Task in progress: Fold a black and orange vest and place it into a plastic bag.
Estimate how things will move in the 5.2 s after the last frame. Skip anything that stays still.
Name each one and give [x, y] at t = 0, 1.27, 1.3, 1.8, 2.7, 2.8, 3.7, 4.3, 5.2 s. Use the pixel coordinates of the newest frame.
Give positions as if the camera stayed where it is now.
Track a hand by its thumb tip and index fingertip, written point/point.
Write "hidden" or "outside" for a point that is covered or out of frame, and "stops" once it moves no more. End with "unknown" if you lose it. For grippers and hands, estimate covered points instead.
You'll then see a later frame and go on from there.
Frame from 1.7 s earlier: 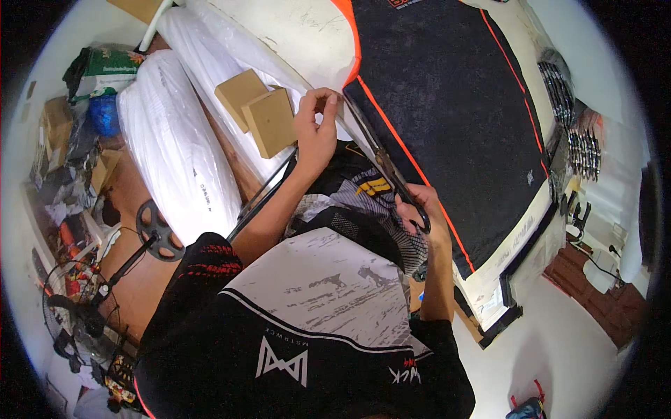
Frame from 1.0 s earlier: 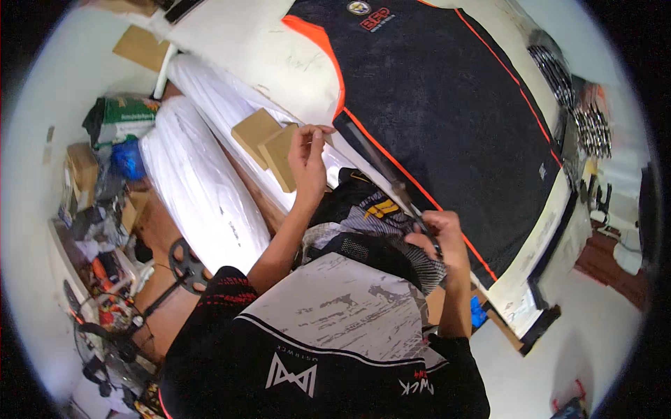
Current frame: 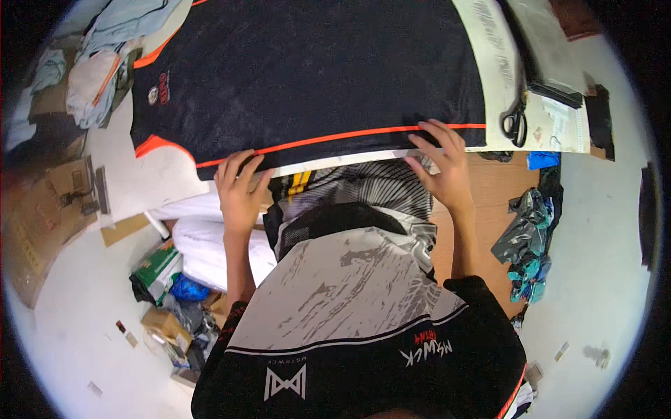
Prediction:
black and orange vest: [320, 73] [306, 45] [314, 45] [317, 39] [310, 34] [319, 33] [332, 33] [288, 36] [298, 33]
left hand: [267, 171]/[259, 158] [186, 92]/[188, 94] [186, 91]/[188, 94] [186, 78]/[186, 82] [175, 133]/[169, 129] [176, 127]/[171, 124] [201, 63]/[198, 67] [248, 108]/[231, 84] [159, 144]/[156, 143]
right hand: [420, 152]/[422, 136] [449, 39]/[455, 42] [451, 38]/[456, 42] [451, 27]/[457, 30] [476, 73]/[485, 76] [479, 72]/[488, 76] [473, 40]/[480, 43] [387, 56]/[405, 26] [414, 54]/[427, 25]

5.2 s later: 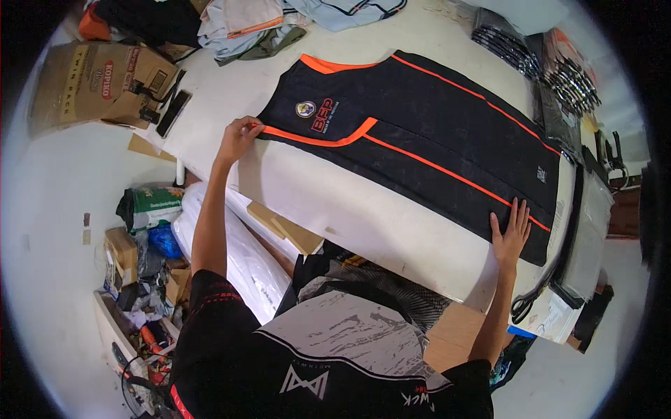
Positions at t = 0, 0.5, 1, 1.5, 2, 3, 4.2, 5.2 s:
black and orange vest: [435, 145] [431, 141] [440, 146] [441, 146] [430, 145] [430, 145] [441, 143] [422, 180]
left hand: [261, 129]/[258, 125] [259, 137]/[246, 125] [261, 129]/[261, 129] [264, 118]/[258, 117] [278, 142]/[267, 126] [270, 138]/[254, 117] [361, 109]/[359, 102] [368, 176]/[372, 156]
right hand: [493, 215]/[517, 199] [479, 210]/[498, 193] [393, 133]/[399, 124] [384, 127]/[391, 115] [315, 180]/[317, 151] [504, 216]/[523, 204] [531, 197]/[535, 193] [482, 224]/[493, 211]

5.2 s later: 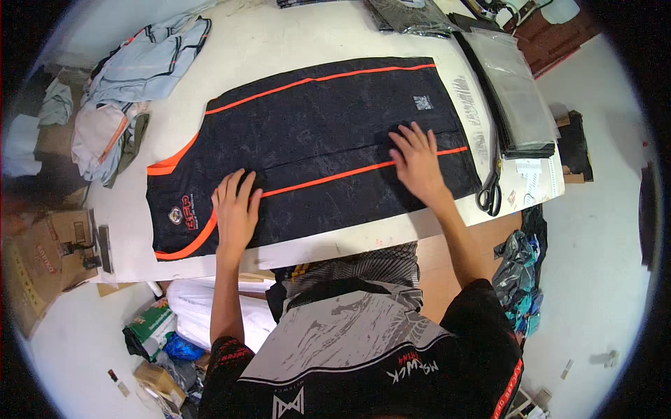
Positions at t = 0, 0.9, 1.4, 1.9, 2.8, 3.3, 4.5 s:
black and orange vest: [315, 157] [311, 154] [321, 152] [320, 169] [333, 171] [333, 171] [304, 173]
left hand: [260, 193]/[251, 175] [220, 105]/[215, 93] [209, 114]/[203, 108] [223, 184]/[222, 175] [271, 171]/[265, 154] [283, 175]/[266, 150] [225, 195]/[227, 204]
right hand: [394, 154]/[395, 135] [412, 69]/[400, 51] [441, 72]/[439, 64] [460, 144]/[458, 132] [394, 138]/[399, 123] [430, 132]/[442, 113] [452, 158]/[453, 144]

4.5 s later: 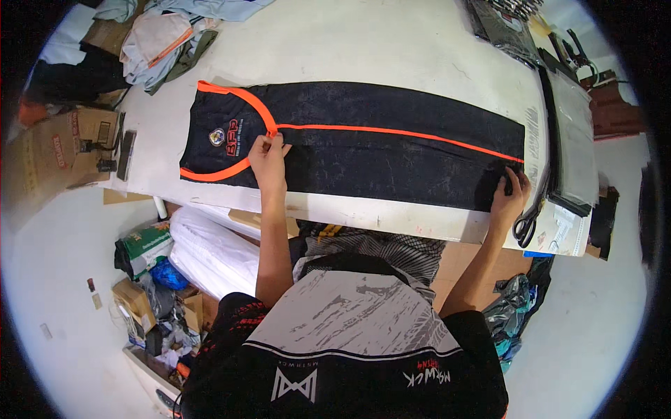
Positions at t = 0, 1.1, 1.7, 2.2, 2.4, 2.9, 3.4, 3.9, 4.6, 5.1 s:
black and orange vest: [362, 139] [370, 143] [370, 143] [362, 136] [362, 137] [360, 137] [371, 126] [362, 129] [365, 123] [372, 126]
left hand: [279, 131]/[278, 142] [359, 128]/[349, 98] [268, 107]/[272, 86] [242, 98]/[246, 87] [228, 100]/[232, 89] [208, 114]/[212, 97] [213, 107]/[219, 92] [225, 99]/[229, 80] [239, 106]/[240, 86] [194, 99]/[183, 82]
right hand: [505, 180]/[510, 168] [437, 136]/[454, 119] [484, 151]/[505, 137] [476, 140]/[499, 126] [484, 143]/[507, 131] [489, 143]/[512, 130] [502, 139]/[520, 126] unknown

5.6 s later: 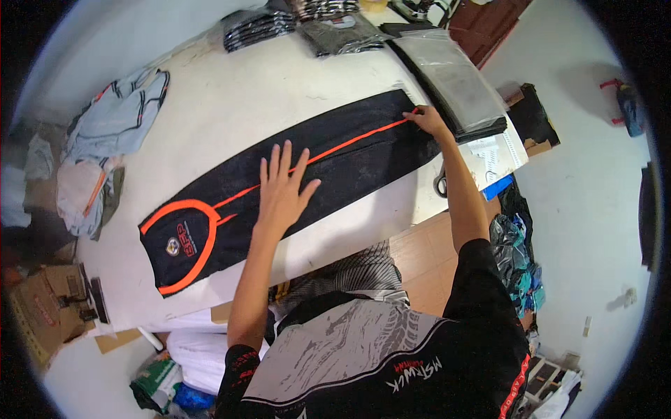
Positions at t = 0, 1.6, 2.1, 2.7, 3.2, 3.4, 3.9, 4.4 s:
black and orange vest: [299, 176] [341, 150] [336, 159] [277, 185] [283, 188] [284, 189] [286, 191] [292, 192]
left hand: [314, 183]/[303, 153] [340, 159]/[341, 157] [302, 129]/[294, 132] [235, 195]/[234, 202] [244, 230]/[242, 241] [253, 235]/[253, 244] [248, 235]/[254, 244] [249, 246]/[253, 257]
right hand: [403, 113]/[413, 117] [377, 148]/[389, 136] [380, 161]/[386, 168] [315, 156]/[322, 156] [336, 186]/[340, 185] [341, 194]/[346, 190] [338, 196]/[345, 194] [351, 195]/[350, 201]

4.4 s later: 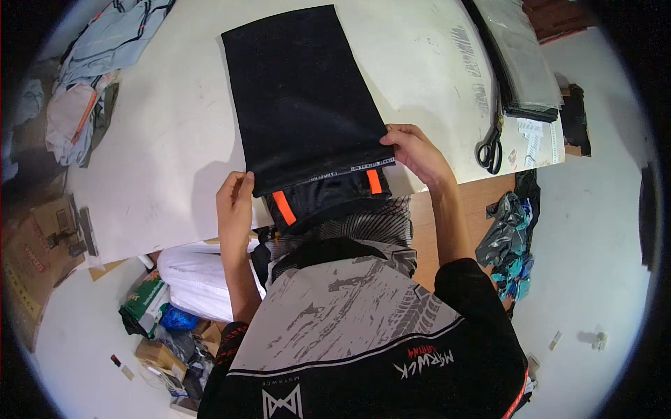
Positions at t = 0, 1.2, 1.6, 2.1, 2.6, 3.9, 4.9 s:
black and orange vest: [309, 113] [302, 85] [299, 87] [299, 92] [299, 94] [307, 124] [251, 101]
left hand: [251, 173]/[253, 186] [250, 162]/[248, 160] [269, 178]/[263, 161] [268, 193]/[265, 177] [314, 186]/[304, 185] [324, 62]/[312, 57] [164, 72]/[147, 88]
right hand: [384, 133]/[380, 139] [374, 129]/[379, 123] [375, 151]/[374, 135] [387, 164]/[382, 149] [371, 98]/[375, 91] [381, 85]/[386, 77] [292, 115]/[317, 74]

